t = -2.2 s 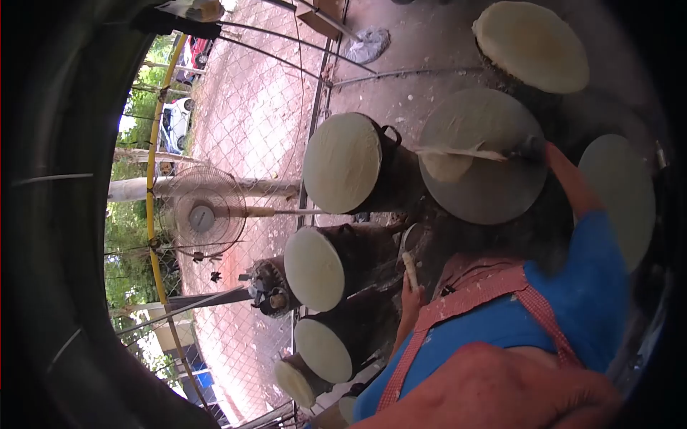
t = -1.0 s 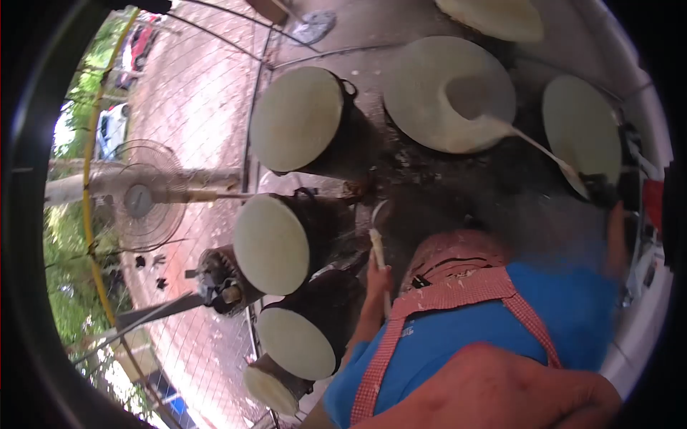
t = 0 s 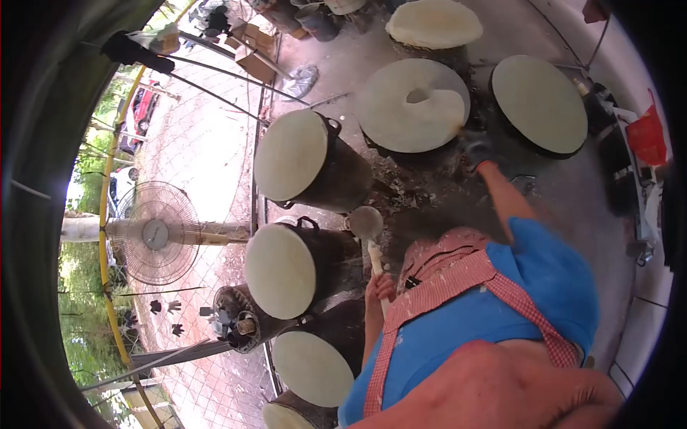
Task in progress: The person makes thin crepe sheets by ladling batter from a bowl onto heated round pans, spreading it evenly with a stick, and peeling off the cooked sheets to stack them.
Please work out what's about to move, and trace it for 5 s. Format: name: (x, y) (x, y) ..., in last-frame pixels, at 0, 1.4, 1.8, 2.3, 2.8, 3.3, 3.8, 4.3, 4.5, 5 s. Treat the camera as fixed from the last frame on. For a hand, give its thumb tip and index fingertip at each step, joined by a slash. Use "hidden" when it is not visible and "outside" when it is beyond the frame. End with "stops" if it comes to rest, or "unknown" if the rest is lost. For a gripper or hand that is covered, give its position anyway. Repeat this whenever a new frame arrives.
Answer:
metal ladle with pale handle: (374, 249) (377, 228) (370, 212) (386, 140) (395, 177) (365, 206) (340, 249) (333, 248) (335, 248) (331, 235)
long flat wooden spreading stick: (449, 118) (434, 122) (437, 101) (463, 105) (432, 151) (411, 139) (346, 172) (284, 209) (287, 207) hidden
thin round crepe sheet: (291, 154) (291, 154) (291, 154) (291, 154) (291, 154) (291, 154) (291, 154) (291, 154) (286, 156) (275, 102)
left hand: (377, 273)/(377, 283) (379, 246)/(377, 256) (371, 226)/(369, 235) (396, 145)/(394, 151) (396, 191)/(396, 203) (376, 225)/(379, 228) (345, 256)/(345, 262) (339, 255)/(339, 260) (342, 256)/(341, 266) (338, 243)/(336, 250)
right hand: (468, 148)/(467, 142) (470, 147)/(469, 139) (468, 114)/(466, 109) (481, 134)/(482, 122) (476, 177)/(472, 165) (453, 155)/(451, 150) (398, 167)/(396, 158) (319, 180)/(307, 172) (310, 177)/(303, 174) (273, 70)/(272, 70)

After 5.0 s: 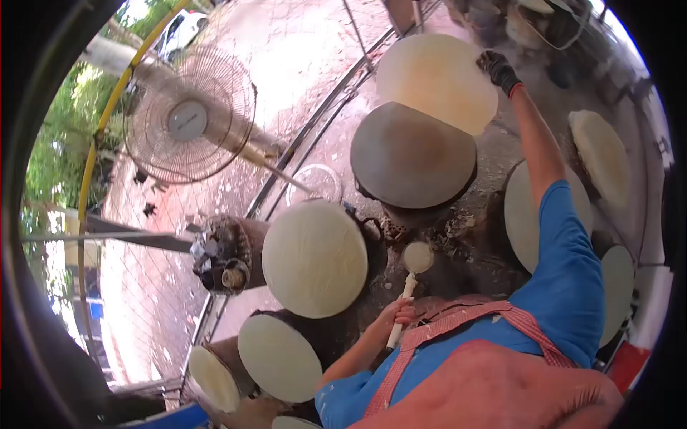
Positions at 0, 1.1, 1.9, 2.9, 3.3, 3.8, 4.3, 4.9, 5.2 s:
metal ladle with pale handle: (410, 284) (468, 285) outside outside outside outside (375, 418) (369, 407) (380, 415)
long flat wooden spreading stick: hidden hidden (324, 407) outside outside outside (395, 270) (347, 334) (302, 317)
thin round crepe sheet: (438, 82) (601, 152) hidden hidden hidden (601, 164) stops
left hand: (411, 298)/(405, 304) (466, 300)/(470, 308) outside outside outside outside (385, 428)/(386, 424) (378, 417)/(381, 415) (391, 422)/(392, 423)
right hand: (477, 58)/(474, 57) (611, 184)/(609, 184) (356, 387)/(348, 380) outside outside (372, 427)/(368, 426) (436, 291)/(435, 279) (396, 308)/(389, 302) (338, 307)/(334, 303)

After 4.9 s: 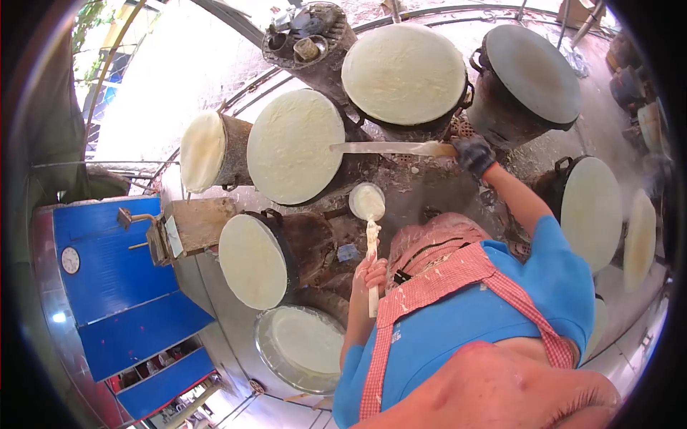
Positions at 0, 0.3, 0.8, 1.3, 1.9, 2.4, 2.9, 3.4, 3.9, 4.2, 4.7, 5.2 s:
metal ladle with pale handle: (372, 233) (370, 255) (372, 251) (358, 272) (326, 321) (295, 315) (298, 309) (296, 360) (334, 354) (282, 400) outside (282, 378)
long flat wooden spreading stick: (395, 148) (362, 106) (383, 146) outside (181, 166) (186, 131) (191, 109) (244, 297) (320, 323) (283, 358) (247, 391) (313, 316)
thin round crepe sheet: (405, 74) (405, 74) (402, 72) outside (261, 101) (185, 151) (203, 152) stops
left hand: (371, 254)/(379, 251) (373, 273)/(377, 272) (374, 269)/(378, 270) (364, 283)/(366, 291) (337, 330)/(340, 334) (306, 322)/(300, 317) (308, 317)/(312, 306) (307, 364)/(301, 356) (331, 352)/(335, 354) (287, 400)/(291, 399) outside (292, 384)/(294, 385)
right hand: (459, 155)/(457, 145) (405, 118)/(403, 114) (437, 116)/(425, 106) outside (178, 113)/(180, 111) (184, 117)/(191, 118) (209, 126)/(219, 115) (242, 266)/(243, 259) (316, 306)/(312, 299) (293, 344)/(285, 338) (274, 365)/(268, 362) (361, 297)/(358, 291)

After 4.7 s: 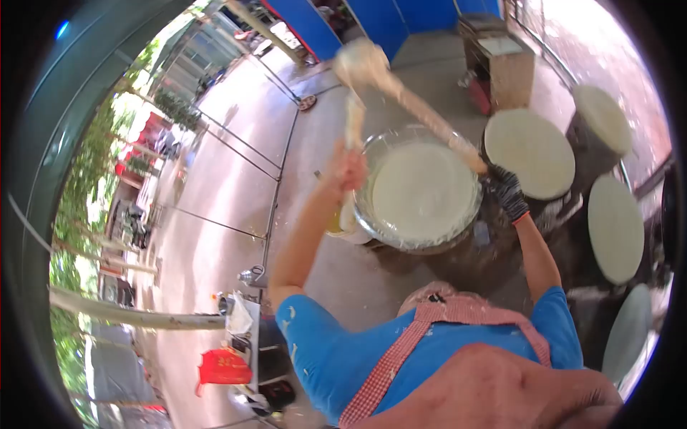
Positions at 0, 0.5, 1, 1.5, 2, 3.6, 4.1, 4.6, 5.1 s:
metal ladle with pale handle: (355, 113) (500, 196) (635, 343) (646, 324) (639, 302) (619, 302) (594, 308) (580, 305) (567, 300)
long flat wooden spreading stick: (432, 118) (519, 232) (598, 407) hidden (636, 348) hidden (635, 322) (626, 333) (614, 348)
left hand: (355, 145)/(352, 154) (487, 206)/(488, 211) (628, 345)/(628, 346) (634, 326)/(645, 320) (627, 305)/(639, 298) (604, 321)/(613, 302) (582, 328)/(586, 312) (571, 324)/(572, 309) (558, 318)/(558, 305)
right hand: (484, 175)/(484, 165) (532, 291)/(532, 284) outside (601, 403)/(604, 400) (617, 367)/(617, 367) (623, 377)/(622, 374) (617, 368)/(622, 361) (615, 381)/(618, 374) (608, 395)/(608, 390)

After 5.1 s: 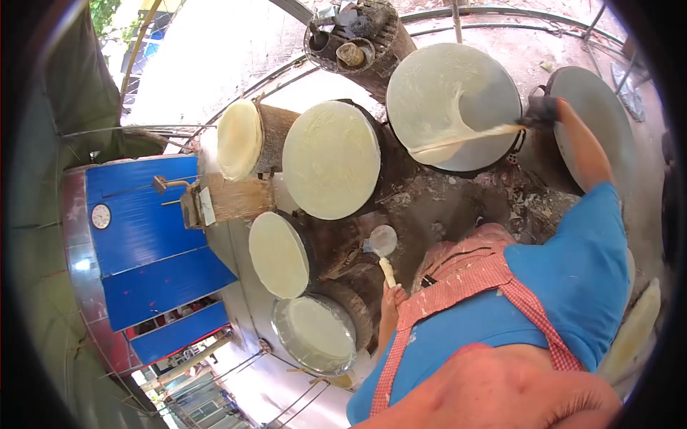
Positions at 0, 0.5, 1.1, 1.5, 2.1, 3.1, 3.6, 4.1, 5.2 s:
metal ladle with pale handle: (386, 267) (364, 279) (353, 299) (381, 283) (404, 267) (382, 239) (434, 174) (391, 253) (330, 361)
long flat wooden spreading stick: (468, 137) (428, 170) (491, 171) (506, 150) (501, 72) (493, 142) (478, 165) (420, 183) (289, 302)
left hand: (399, 285)/(392, 275) (367, 294)/(364, 299) (351, 323)/(356, 329) (376, 303)/(374, 311) (401, 283)/(395, 293) (378, 254)/(386, 249) (449, 184)/(442, 187) (390, 260)/(390, 270) (333, 365)/(338, 371)
right hand: (535, 125)/(528, 125) (468, 225)/(468, 216) (497, 214)/(498, 207) (512, 196)/(512, 190) (512, 119)/(513, 121) (528, 168)/(527, 156) (507, 209)/(508, 198) (472, 247)/(472, 231) (291, 287)/(288, 284)

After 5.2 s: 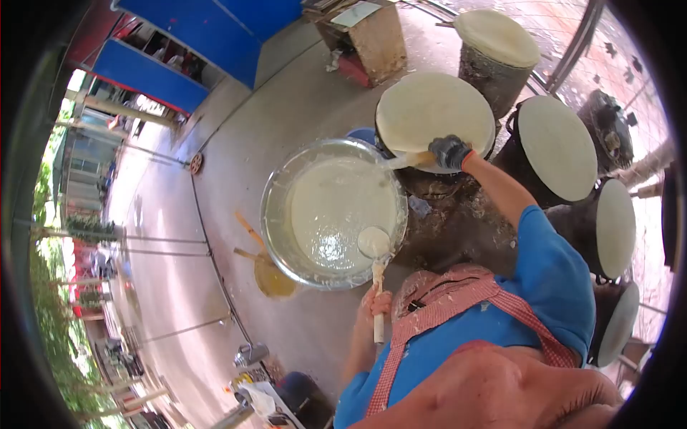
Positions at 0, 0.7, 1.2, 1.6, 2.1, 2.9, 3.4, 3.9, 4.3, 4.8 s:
metal ladle with pale handle: (378, 273) (427, 212) (446, 188) (411, 202) (354, 260) (101, 242) (345, 195) (586, 314) (636, 341) (639, 323)
long flat wooden spreading stick: (403, 162) (504, 81) (540, 53) (473, 54) (378, 225) (264, 89) (443, 203) (556, 340) (608, 381) (619, 353)
thin round crepe sheet: (435, 118) (474, 10) (496, 37) stops
left hand: (375, 283)/(376, 296) (424, 227)/(432, 239) (443, 204)/(452, 188) (420, 223)/(420, 205) (359, 257)/(357, 260) (131, 266)/(137, 263) (344, 237)/(342, 241) (585, 307)/(586, 314) (629, 346)/(631, 343) (634, 323)/(642, 320)
right hand: (437, 155)/(436, 149) outside (530, 58)/(528, 63) (492, 70)/(493, 70) (411, 202)/(411, 193) (385, 149)/(388, 127) (486, 262)/(486, 258) (533, 382)/(534, 382) (585, 395)/(589, 398) (600, 370)/(601, 370)

